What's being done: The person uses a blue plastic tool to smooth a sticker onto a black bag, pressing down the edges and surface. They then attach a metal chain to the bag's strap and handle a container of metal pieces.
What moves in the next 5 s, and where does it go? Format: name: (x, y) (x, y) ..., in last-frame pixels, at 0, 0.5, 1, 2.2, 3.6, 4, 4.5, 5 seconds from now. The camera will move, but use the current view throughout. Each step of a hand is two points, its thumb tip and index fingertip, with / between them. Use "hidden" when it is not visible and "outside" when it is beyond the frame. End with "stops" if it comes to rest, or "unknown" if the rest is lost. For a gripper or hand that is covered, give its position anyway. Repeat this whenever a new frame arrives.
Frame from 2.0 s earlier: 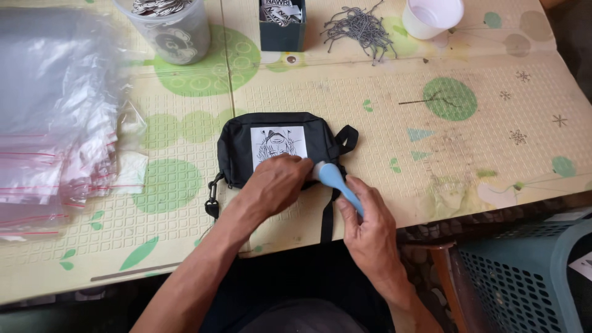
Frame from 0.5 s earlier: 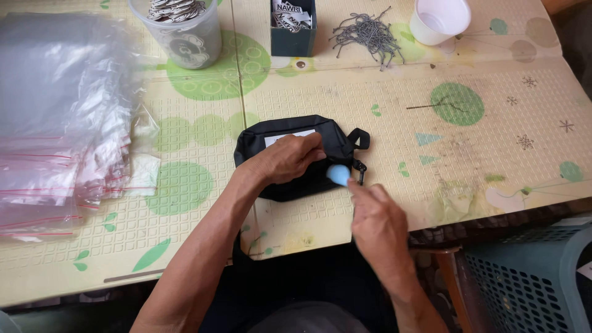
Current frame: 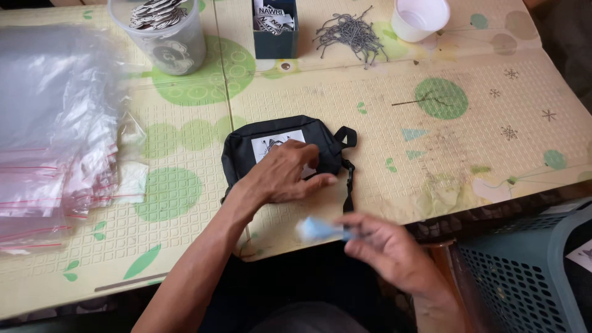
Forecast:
light blue plastic brush: (335, 231) (387, 161) (379, 166) (367, 174) (364, 172) (352, 179) (360, 186) (348, 198)
left hand: (334, 180)/(312, 171) (340, 169)/(347, 157) (342, 170)/(356, 157) (341, 161)/(345, 152) (322, 172)/(320, 167) (320, 174)/(321, 165) (329, 195)/(323, 170) (322, 192)/(318, 172)
right hand: (347, 244)/(330, 226) (364, 179)/(382, 174) (382, 175)/(385, 155) (368, 184)/(361, 167) (370, 184)/(366, 167) (354, 190)/(352, 171) (363, 197)/(359, 179) (351, 211)/(344, 192)

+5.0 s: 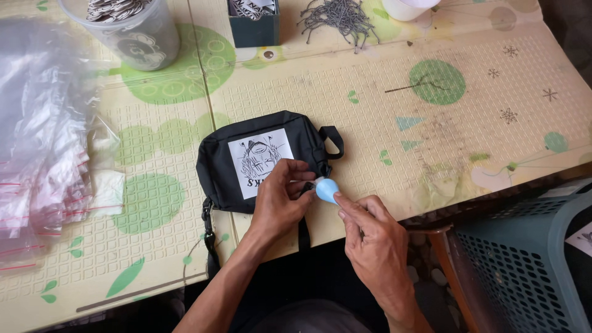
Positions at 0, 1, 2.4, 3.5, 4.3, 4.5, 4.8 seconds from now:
light blue plastic brush: (339, 199) (357, 192) (343, 203) (360, 210) (345, 186) (353, 186) (371, 187)
left hand: (312, 192)/(307, 170) (321, 205)/(306, 191) (317, 208)/(312, 208) (324, 213)/(321, 189) (300, 182)/(302, 189) (303, 194)/(307, 184) (305, 201)/(310, 191)
right hand: (343, 212)/(335, 193) (361, 205)/(355, 184) (352, 212)/(337, 197) (364, 221)/(357, 199) (349, 199)/(344, 181) (356, 198)/(354, 178) (374, 198)/(371, 179)

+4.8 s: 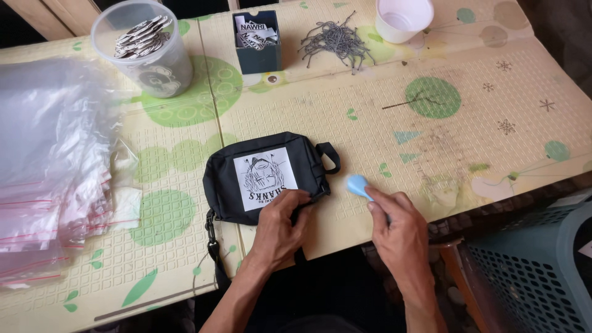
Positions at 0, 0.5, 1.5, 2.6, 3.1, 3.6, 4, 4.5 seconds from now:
light blue plastic brush: (368, 194) (341, 178) (333, 179) (325, 169) (335, 184) (336, 211) (286, 172) (311, 149)
left hand: (305, 208)/(310, 200) (326, 215)/(312, 193) (293, 161)/(290, 167) (295, 158)/(294, 160) (298, 161)/(294, 162) (303, 161)/(304, 156) (227, 183)/(216, 172) (230, 187)/(213, 179)
right hand: (371, 205)/(367, 186) (345, 188)/(334, 175) (338, 191)/(331, 170) (331, 175)/(317, 167) (340, 194)/(334, 177) (345, 221)/(332, 203) (294, 182)/(280, 166) (319, 163)/(303, 150)

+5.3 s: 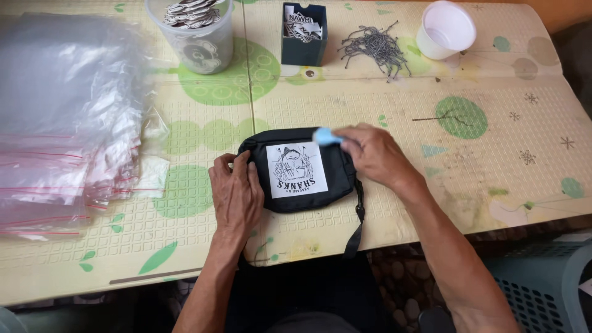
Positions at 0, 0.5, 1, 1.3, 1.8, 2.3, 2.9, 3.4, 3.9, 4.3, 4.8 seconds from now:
light blue plastic brush: (340, 140) (312, 210) (309, 136) (291, 137) (285, 199) (402, 207) (285, 213) (361, 207) (353, 184) (450, 204) (376, 180)
left hand: (249, 164)/(248, 156) (240, 167)/(247, 154) (235, 172)/(246, 151) (235, 171)/(245, 152) (234, 172)/(243, 153) (283, 217)/(277, 193) (275, 176)/(252, 196) (277, 178)/(258, 197) (274, 177)/(256, 195) (300, 189)/(285, 189) (289, 167)/(287, 135)
right hand: (344, 146)/(333, 138) (313, 209)/(293, 209) (309, 145)/(298, 133) (293, 142)/(283, 130) (287, 199)/(272, 191) (404, 218)/(405, 191) (290, 226)/(282, 203) (363, 221)/(359, 198) (358, 200)/(355, 179) (448, 216)/(458, 196) (379, 192)/(382, 171)

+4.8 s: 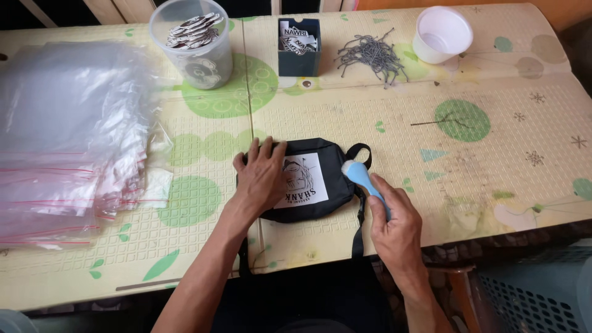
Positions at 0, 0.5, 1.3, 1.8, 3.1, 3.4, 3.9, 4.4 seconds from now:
light blue plastic brush: (369, 186) (378, 141) (396, 183) (341, 169) (262, 167) (357, 120) (416, 153) (420, 156)
left hand: (286, 175)/(284, 145) (340, 143)/(334, 144) (324, 150)/(318, 143) (257, 166)/(246, 156) (294, 196)/(274, 176) (293, 193)/(274, 172) (296, 205)/(288, 186) (296, 182)/(286, 191)
right hand: (372, 198)/(374, 177) (382, 150)/(377, 132) (410, 181)/(395, 178) (347, 180)/(336, 162) (269, 171)/(255, 160) (360, 130)/(358, 111) (410, 167)/(422, 148) (356, 216)/(362, 204)

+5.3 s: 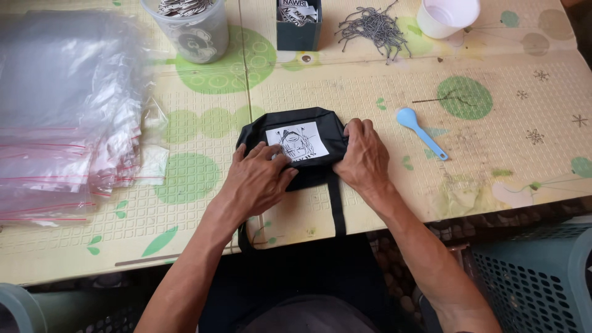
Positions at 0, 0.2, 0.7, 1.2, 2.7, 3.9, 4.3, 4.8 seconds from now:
left hand: (298, 169)/(292, 164) (331, 174)/(304, 158) (312, 165)/(302, 143) (325, 167)/(305, 149) (314, 160)/(312, 148) (314, 153)/(311, 145) (319, 161)/(321, 154) (308, 153)/(310, 140)
right hand: (345, 158)/(349, 136) (338, 155)/(349, 138) (339, 158)/(347, 140) (342, 158)/(350, 137) (349, 149)/(354, 134) (334, 161)/(347, 126) (343, 138)/(349, 122) (334, 160)/(350, 121)

